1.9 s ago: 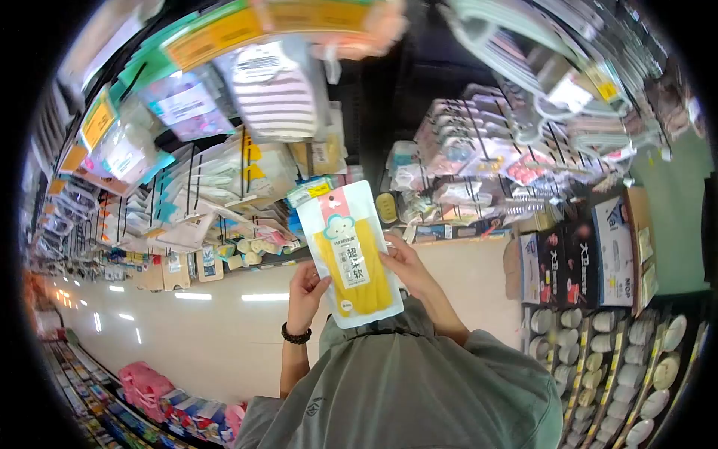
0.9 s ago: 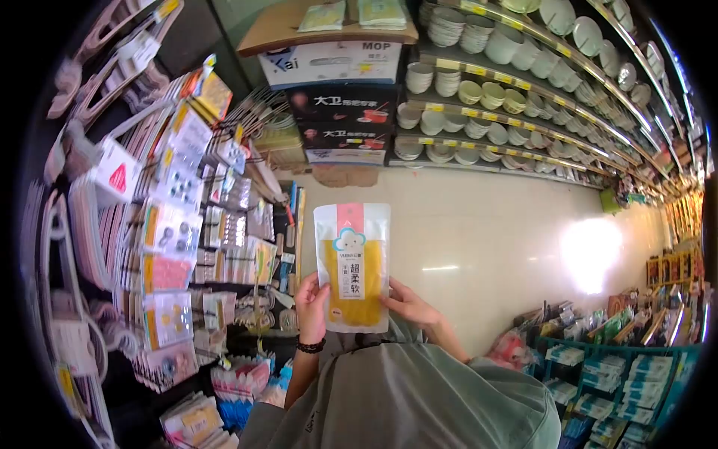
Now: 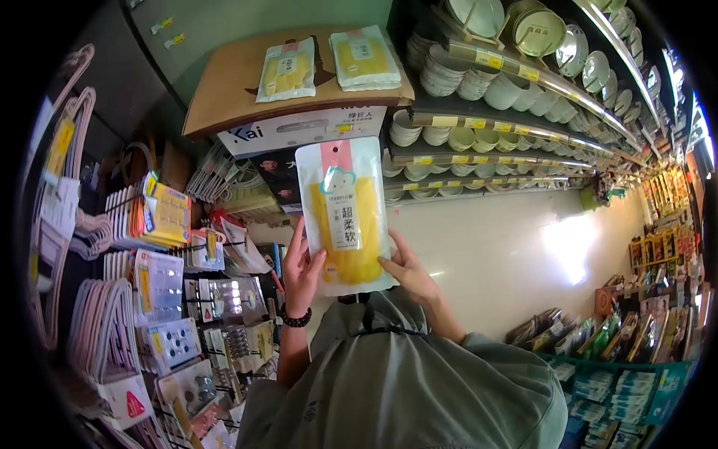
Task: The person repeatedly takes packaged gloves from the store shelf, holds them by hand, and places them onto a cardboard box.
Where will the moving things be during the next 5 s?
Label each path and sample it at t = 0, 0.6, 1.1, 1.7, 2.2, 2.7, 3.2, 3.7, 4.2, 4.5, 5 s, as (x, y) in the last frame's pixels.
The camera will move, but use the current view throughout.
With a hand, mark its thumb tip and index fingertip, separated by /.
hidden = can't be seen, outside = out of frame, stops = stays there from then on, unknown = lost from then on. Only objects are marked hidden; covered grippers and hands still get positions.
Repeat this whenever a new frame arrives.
bright yellow glove pack: (343, 217) (363, 69) (363, 53) stops
left hand: (323, 253)/(304, 220) (345, 75)/(340, 59) (347, 55)/(337, 39) (325, 73)/(321, 59) (313, 330)/(302, 325) (363, 418)/(355, 420) outside outside outside outside outside
right hand: (380, 262)/(383, 228) (400, 87)/(407, 68) (397, 64)/(399, 50) (374, 82)/(368, 77) (274, 260)/(271, 267) (331, 432)/(330, 436) outside outside outside outside outside

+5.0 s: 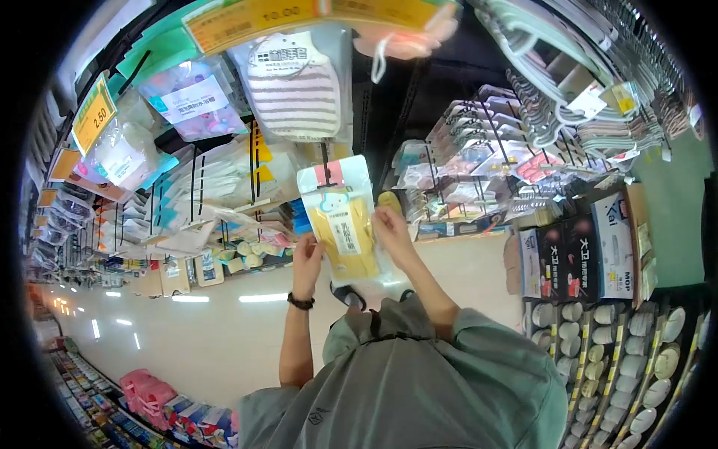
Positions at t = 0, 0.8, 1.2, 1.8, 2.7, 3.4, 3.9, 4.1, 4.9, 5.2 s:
pale yellow latex glove pack: (344, 224) (506, 291) (559, 294) (613, 273) (649, 244) stops
left hand: (323, 243)/(322, 234) (490, 304)/(482, 286) (554, 296)/(555, 280) (611, 272)/(615, 258) (651, 237)/(652, 230) (647, 231)/(648, 227) (649, 234)/(647, 227) (649, 235)/(649, 227) (559, 278)/(558, 269) (529, 316)/(524, 309)
right hand: (373, 217)/(371, 216) (519, 305)/(518, 284) (559, 315)/(552, 305) (607, 293)/(605, 289) (648, 260)/(647, 261) (644, 260)/(645, 257) (642, 253)/(641, 248) (641, 255)/(639, 251) (581, 259)/(577, 251) (561, 303)/(551, 298)

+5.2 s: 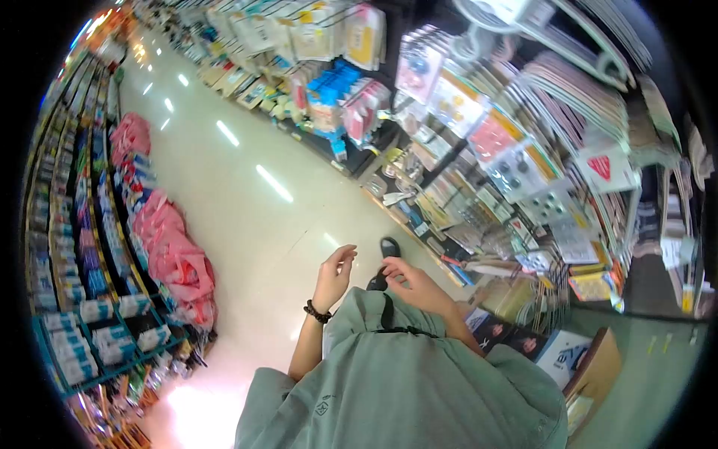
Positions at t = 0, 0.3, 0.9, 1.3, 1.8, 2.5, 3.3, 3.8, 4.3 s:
bright yellow glove pack: (362, 37) (362, 37) (362, 37) (359, 41) (337, 46) (286, 79) (385, 263) (479, 376) (511, 425)
left hand: (350, 258)/(354, 247) (320, 228)/(324, 220) (320, 100)/(323, 96) (329, 56)/(334, 50) (327, 51)/(334, 47) (269, 93)/(280, 87) (350, 237)/(376, 237) (465, 335)/(472, 340) (519, 390)/(519, 393)
right hand: (390, 284)/(386, 263) (336, 208)/(334, 186) (353, 56)/(363, 53) (365, 42)/(376, 43) (354, 39)/(353, 41) (290, 86)/(301, 83) (345, 278)/(359, 276) (435, 376)/(444, 377) (466, 415)/(469, 419)

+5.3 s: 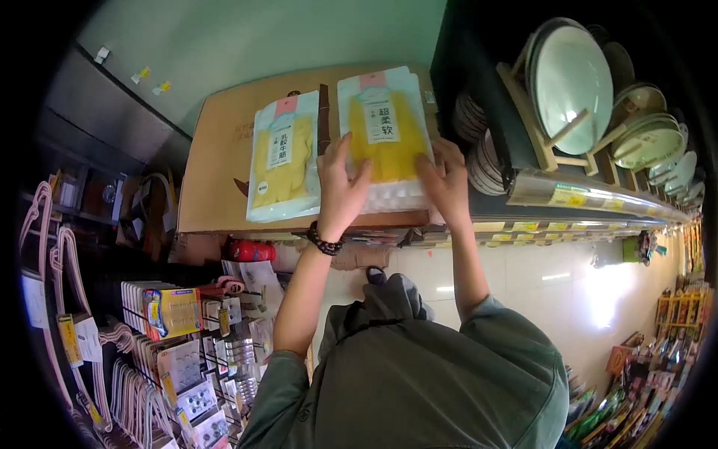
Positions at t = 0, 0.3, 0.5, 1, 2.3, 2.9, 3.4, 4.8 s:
left hand: (367, 161)/(352, 137) (365, 165)/(349, 138) (365, 163)/(348, 137) (322, 342)/(316, 327) outside outside outside outside
right hand: (423, 159)/(428, 144) (428, 165)/(432, 147) (429, 169)/(434, 152) (327, 325)/(314, 302) outside outside outside outside

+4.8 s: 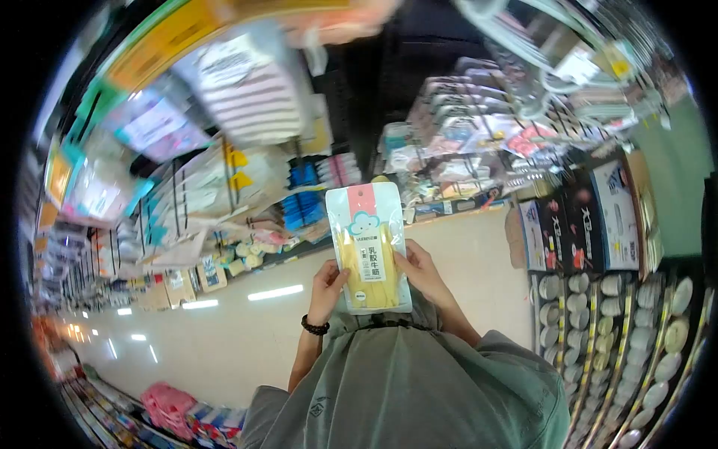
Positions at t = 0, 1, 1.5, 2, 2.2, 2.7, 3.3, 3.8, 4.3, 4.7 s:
pale yellow latex glove pack: (369, 249) (589, 293) (630, 252) (657, 225) (664, 218) (668, 242) (665, 222) (653, 209) stops
left hand: (347, 271)/(349, 265) (560, 285)/(563, 271) (615, 246)/(615, 235) (645, 217)/(646, 209) (655, 209)/(656, 202) (665, 235)/(665, 228) (662, 218)/(664, 212) (653, 205)/(653, 198) (647, 199)/(649, 193) (564, 245)/(562, 238)
right hand: (395, 255)/(392, 248) (575, 310)/(573, 301) (615, 273)/(612, 270) (646, 242)/(647, 241) (656, 234)/(659, 235) (664, 255)/(667, 259) (662, 239)/(667, 239) (659, 227)/(664, 223) (653, 211)/(656, 205) (614, 218)/(611, 217)

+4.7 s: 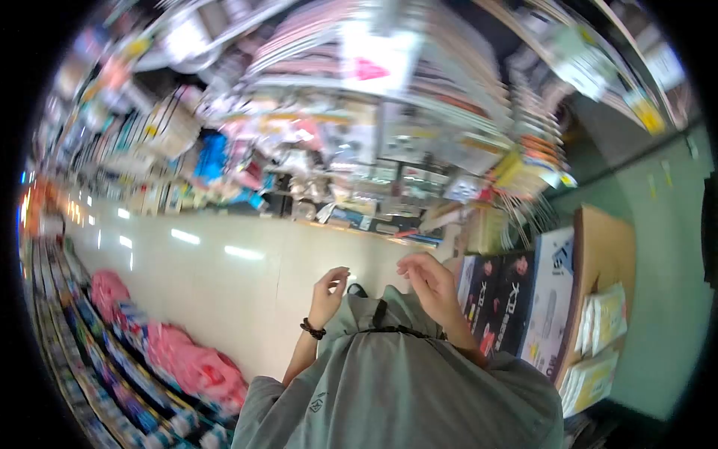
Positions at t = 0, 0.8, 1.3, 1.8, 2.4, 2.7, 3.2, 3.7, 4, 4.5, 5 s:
bright yellow glove pack: (202, 108) (202, 108) (202, 108) (206, 117) (190, 120) (187, 125) (160, 181) (191, 204) (227, 241) (299, 337) (423, 393)
left hand: (346, 279)/(349, 270) (215, 256)/(218, 249) (175, 176)/(181, 172) (182, 150)/(186, 147) (181, 134)/(181, 124) (180, 134)/(181, 124) (157, 183)/(163, 178) (179, 212)/(189, 202) (203, 248)/(216, 241) (263, 319)/(277, 315) (387, 362)/(412, 358)
right hand: (411, 273)/(404, 266) (204, 209)/(203, 209) (194, 119)/(210, 111) (209, 114)/(219, 109) (196, 113)/(202, 111) (188, 118)/(192, 116) (161, 177)/(168, 170) (183, 222)/(193, 213) (210, 262)/(226, 252) (257, 360)/(280, 365) (383, 410)/(404, 415)

